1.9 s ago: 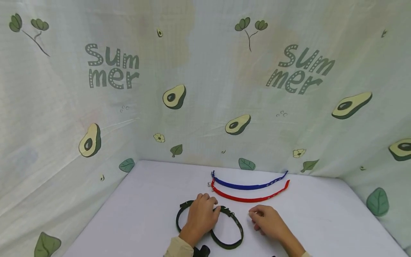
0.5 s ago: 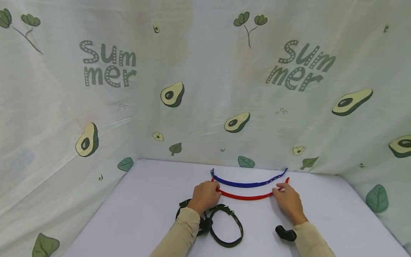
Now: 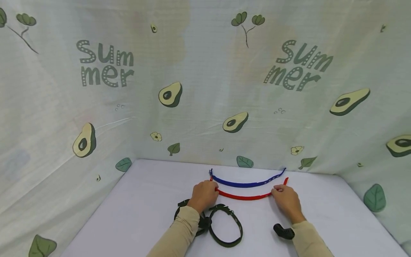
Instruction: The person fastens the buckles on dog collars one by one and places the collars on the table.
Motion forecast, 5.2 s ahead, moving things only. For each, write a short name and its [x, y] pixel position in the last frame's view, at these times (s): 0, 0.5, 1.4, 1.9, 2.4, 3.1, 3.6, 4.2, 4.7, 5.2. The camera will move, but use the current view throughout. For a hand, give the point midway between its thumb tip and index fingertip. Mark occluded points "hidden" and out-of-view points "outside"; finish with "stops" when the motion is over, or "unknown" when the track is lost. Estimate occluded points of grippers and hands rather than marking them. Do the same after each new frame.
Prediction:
red dog collar: [249, 197] [249, 200] [252, 210] [251, 216] [249, 217] [246, 221] [245, 222] stops
left hand: [219, 194] [218, 196] [228, 195] [227, 189] [226, 193] [224, 188] [227, 192] [227, 190] [228, 190] [231, 190]
right hand: [278, 192] [278, 198] [281, 199] [279, 200] [269, 197] [264, 202] [263, 203] [261, 203] [261, 203] [257, 205]

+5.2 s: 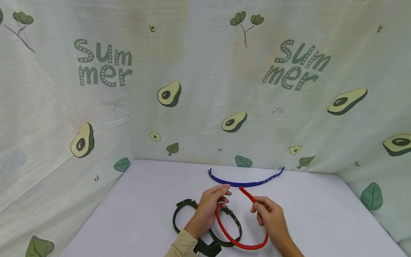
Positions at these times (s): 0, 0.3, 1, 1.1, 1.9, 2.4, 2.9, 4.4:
left hand: [230, 190] [234, 190] [237, 192] [237, 192] [240, 195] [243, 198] [248, 202] [249, 197]

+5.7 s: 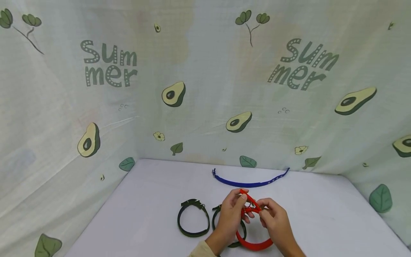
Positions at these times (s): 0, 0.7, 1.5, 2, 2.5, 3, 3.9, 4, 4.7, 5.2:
left hand: [250, 195] [261, 208] [259, 204] [262, 207] [259, 203] stops
right hand: [262, 211] [261, 205] [266, 199] [265, 199] [264, 198] [263, 201] [264, 205] stops

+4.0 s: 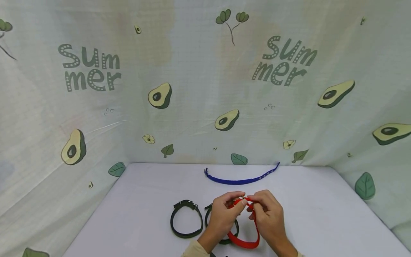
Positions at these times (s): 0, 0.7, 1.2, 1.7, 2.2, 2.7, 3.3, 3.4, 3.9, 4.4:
left hand: [248, 199] [249, 200] [246, 199] [243, 196] [246, 200] [242, 195] [233, 191] [232, 191] [231, 189] [243, 197]
right hand: [254, 202] [254, 203] [253, 200] [251, 199] [246, 201] [247, 200] [247, 203] [248, 202] [249, 204] [253, 202]

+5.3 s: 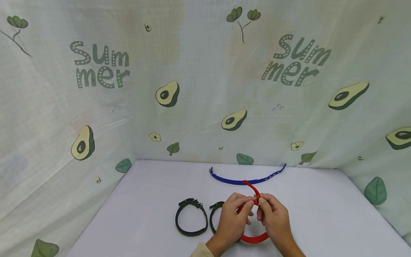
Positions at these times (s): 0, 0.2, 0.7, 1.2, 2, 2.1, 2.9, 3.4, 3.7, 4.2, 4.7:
red dog collar: [253, 218] [254, 217] [255, 218] [253, 219] [253, 219] [253, 220] [253, 217] [252, 219] [250, 219] [246, 216] [245, 217]
left hand: [259, 204] [260, 204] [260, 204] [259, 204] [256, 202] [256, 202] [252, 198] stops

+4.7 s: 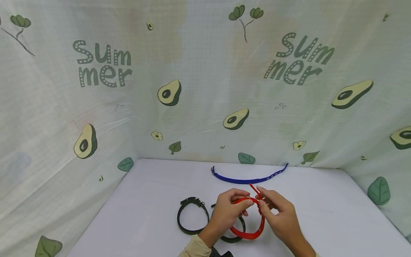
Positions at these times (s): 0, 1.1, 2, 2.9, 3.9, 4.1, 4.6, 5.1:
red dog collar: [247, 216] [248, 217] [247, 217] [247, 214] [257, 220] [258, 221] [259, 219] [261, 223]
left hand: [254, 200] [254, 199] [255, 199] [251, 196] [252, 203] [252, 205] [249, 204] [250, 211]
right hand: [261, 197] [265, 200] [263, 200] [258, 201] [260, 201] [260, 202] [266, 206] [269, 215]

